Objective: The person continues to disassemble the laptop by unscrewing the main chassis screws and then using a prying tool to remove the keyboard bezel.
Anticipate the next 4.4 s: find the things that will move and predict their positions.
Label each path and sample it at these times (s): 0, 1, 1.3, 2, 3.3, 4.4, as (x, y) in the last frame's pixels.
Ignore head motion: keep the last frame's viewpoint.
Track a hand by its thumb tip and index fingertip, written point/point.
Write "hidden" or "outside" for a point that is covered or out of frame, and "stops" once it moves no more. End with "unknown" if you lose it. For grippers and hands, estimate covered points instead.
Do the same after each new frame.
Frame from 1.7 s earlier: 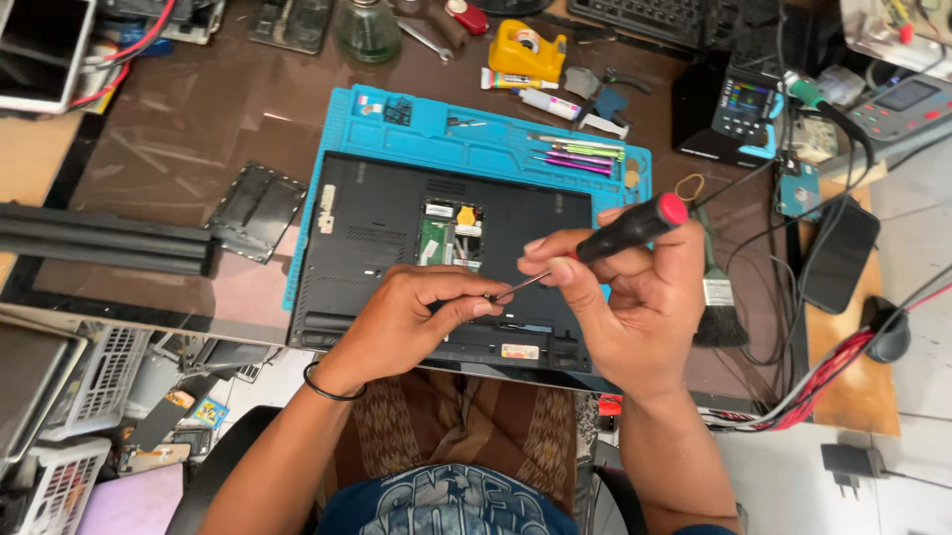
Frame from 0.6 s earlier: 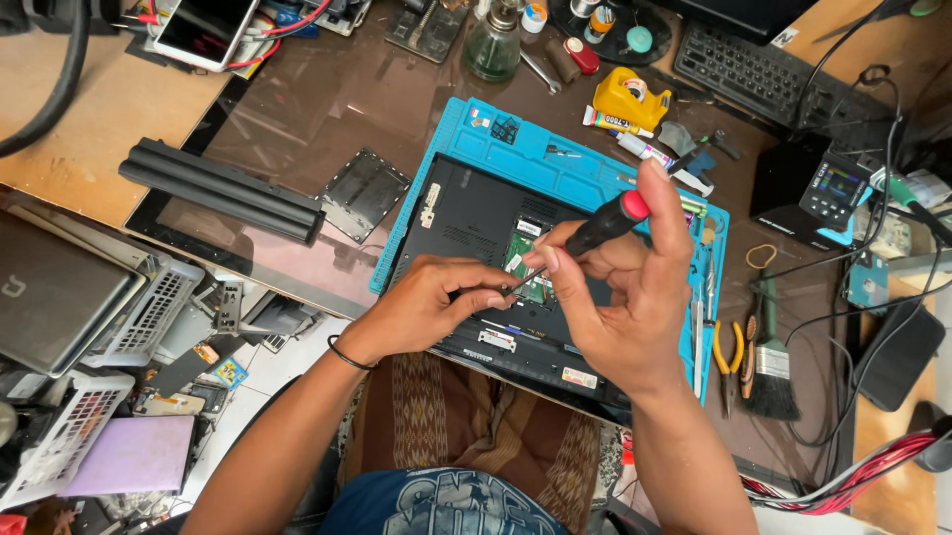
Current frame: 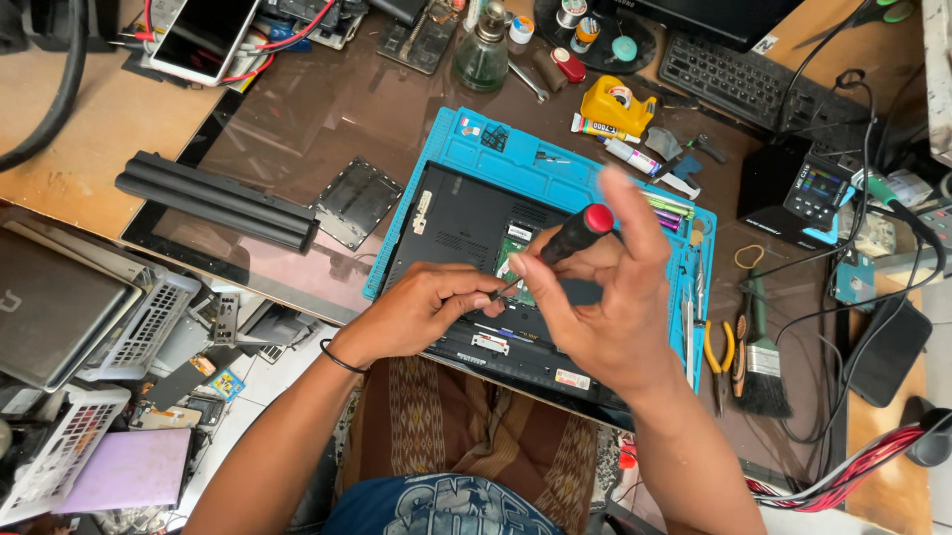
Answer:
black and red screwdriver: (556, 248) (554, 256) (552, 261) (556, 269) (573, 250) (600, 246)
left hand: (485, 296)/(513, 290) (520, 298)/(517, 298) (517, 302)/(529, 298) (528, 300)/(518, 294) (510, 291)/(530, 284) (483, 331)/(487, 295)
right hand: (521, 264)/(610, 183) (566, 271)/(567, 223) (576, 267)/(545, 237) (527, 253)/(616, 231) (545, 276)/(573, 213) (578, 260)/(621, 190)

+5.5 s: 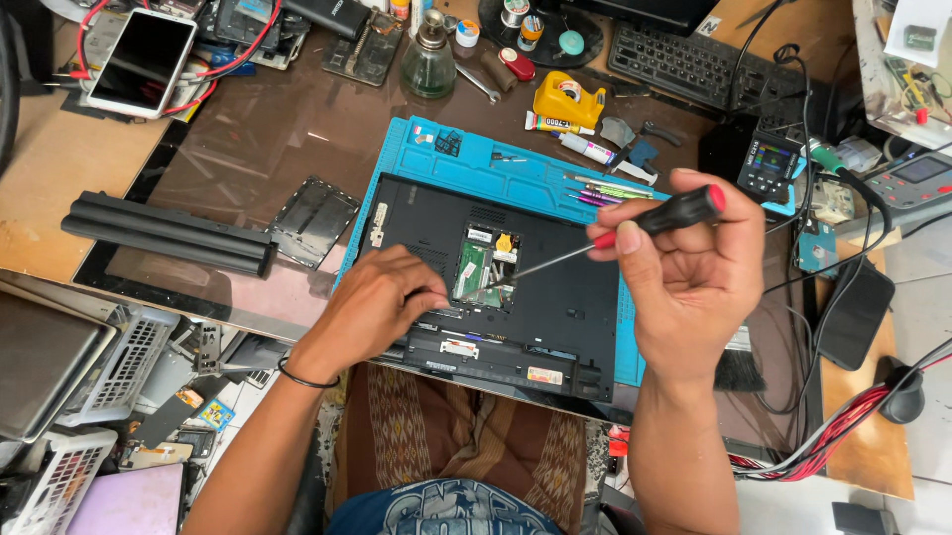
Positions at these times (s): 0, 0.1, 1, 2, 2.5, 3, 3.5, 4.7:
black and red screwdriver: (632, 230) (644, 232) (615, 217) (610, 233) (590, 247) (554, 230) (595, 223) (594, 222)
left hand: (448, 299)/(436, 302) (442, 286)/(437, 290) (543, 283)/(553, 275) (538, 281)/(543, 283) (538, 286)/(537, 285) (546, 285)/(526, 280) (549, 272)/(575, 265) (564, 277)/(557, 260)
right hand: (630, 228)/(681, 187) (641, 224)/(701, 196) (593, 219)/(655, 193) (581, 241)/(655, 188) (589, 244)/(605, 218) (568, 242)/(586, 179) (620, 232)/(613, 172) (559, 241)/(582, 208)

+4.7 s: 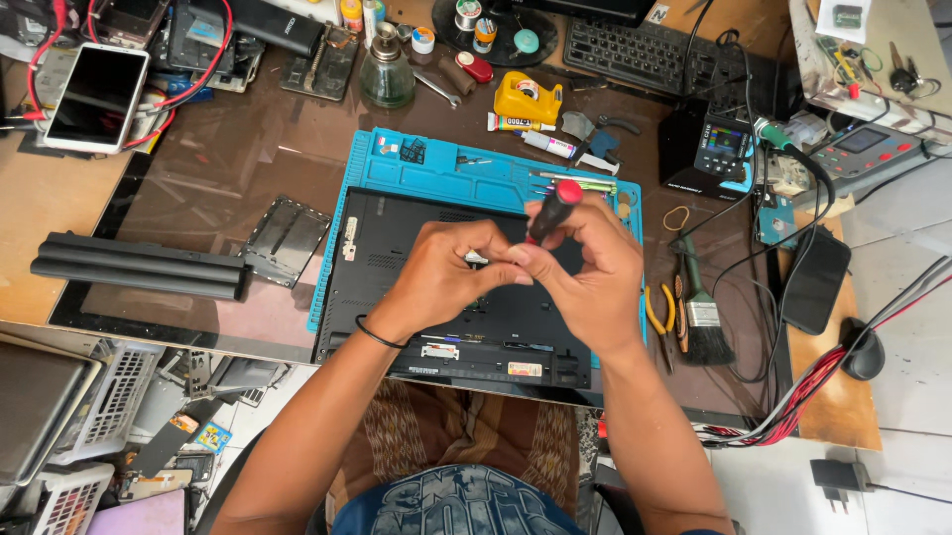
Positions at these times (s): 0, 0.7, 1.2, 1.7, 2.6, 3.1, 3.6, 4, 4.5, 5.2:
black and red screwdriver: (544, 223) (572, 228) (630, 213) (504, 195) (304, 282) (248, 323) (181, 336) (222, 355) hidden hidden
left hand: (526, 275)/(518, 260) (488, 301)/(501, 252) (487, 304)/(479, 303) (406, 278)/(428, 248) (301, 339)/(317, 336) (276, 357)/(305, 345) (273, 362)/(303, 357) (278, 356)/(299, 321) (297, 346)/(291, 349) (308, 353)/(307, 354)
right hand: (513, 244)/(532, 211) (551, 235)/(564, 189) (601, 221)/(640, 167) (474, 207)/(502, 173) (289, 305)/(283, 262) (221, 362)/(211, 280) (165, 370)/(165, 328) (195, 330)/(144, 301) (178, 349)/(253, 304) (199, 365)/(207, 342)

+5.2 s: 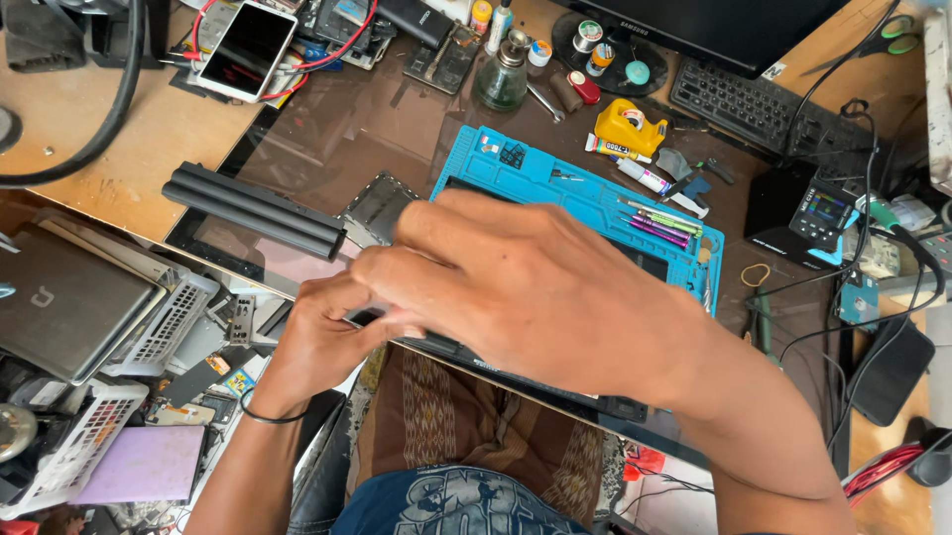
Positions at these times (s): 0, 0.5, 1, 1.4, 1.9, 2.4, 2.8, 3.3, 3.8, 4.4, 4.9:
black and red screwdriver: hidden (406, 274) (407, 255) (404, 257) (398, 261) (422, 276) (495, 238) (547, 222) (505, 222) (443, 244) (426, 267)
left hand: (417, 322)/(412, 323) (416, 320)/(416, 314) (411, 317)/(416, 287) (412, 313)/(412, 295) (421, 339)/(408, 284) (404, 337)/(391, 329) (400, 332)/(393, 330) (404, 320)/(409, 311) (402, 302)/(438, 284) (411, 314)/(422, 307) (397, 324)/(398, 326)
right hand: (382, 307)/(401, 288) (371, 297)/(348, 239) (391, 271)/(377, 215) (385, 280)/(385, 221) (386, 286)/(382, 220) (398, 293)/(395, 233) (473, 238)/(495, 176) (528, 217)/(564, 153) (485, 224)/(510, 167) (422, 256)/(427, 201) (336, 277)/(432, 266)

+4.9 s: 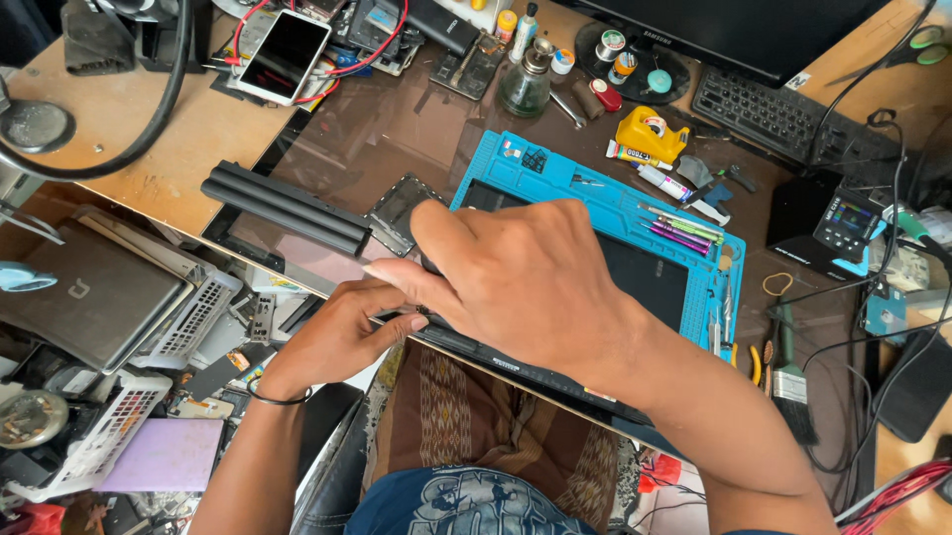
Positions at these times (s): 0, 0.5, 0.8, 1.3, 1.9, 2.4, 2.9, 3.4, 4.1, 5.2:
black and red screwdriver: (460, 259) (442, 282) (427, 289) (443, 263) (447, 258) (461, 253) (487, 240) (549, 214) (493, 171) (473, 193)
left hand: (422, 320)/(422, 322) (430, 305)/(426, 311) (426, 309)/(439, 282) (433, 307)/(442, 286) (434, 299)/(439, 295) (429, 345)/(435, 295) (429, 333)/(430, 313) (449, 281)/(467, 271) (464, 248)/(480, 233) (460, 247)/(470, 242)
right hand: (374, 268)/(465, 260) (394, 325)/(408, 243) (440, 266)/(386, 253) (449, 269)/(397, 229) (424, 296)/(425, 208) (425, 285)/(441, 199) (464, 254)/(481, 179) (521, 226)/(558, 145) (471, 186)/(487, 111) (456, 211)/(432, 153)

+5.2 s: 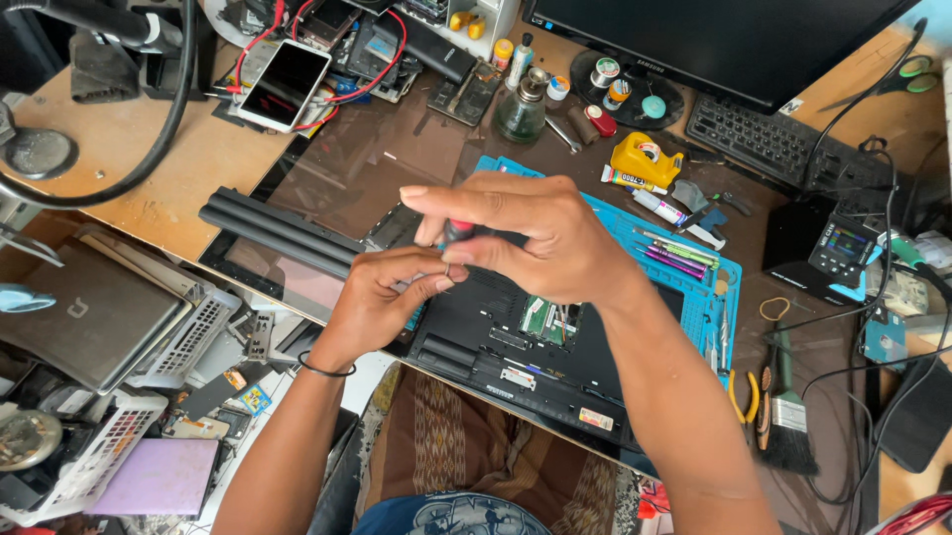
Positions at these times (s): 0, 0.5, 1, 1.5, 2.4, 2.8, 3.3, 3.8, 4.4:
black and red screwdriver: (457, 235) (476, 218) (487, 211) (468, 216) (494, 227) (508, 216) (541, 209) (534, 190) (509, 171)
left hand: (450, 280)/(460, 274) (471, 280)/(466, 258) (480, 274)/(457, 270) (474, 268)/(449, 265) (438, 320)/(446, 278) (440, 321)/(447, 284) (437, 295)/(441, 288) (478, 268)/(487, 237) (478, 235)/(485, 224)
right hand: (441, 252)/(416, 197) (474, 218)/(436, 181) (450, 226)/(472, 181) (446, 241)/(458, 214) (466, 249)/(476, 215) (485, 240)/(485, 209) (513, 234)/(520, 193) (511, 215)/(522, 185) (495, 197)/(504, 175)

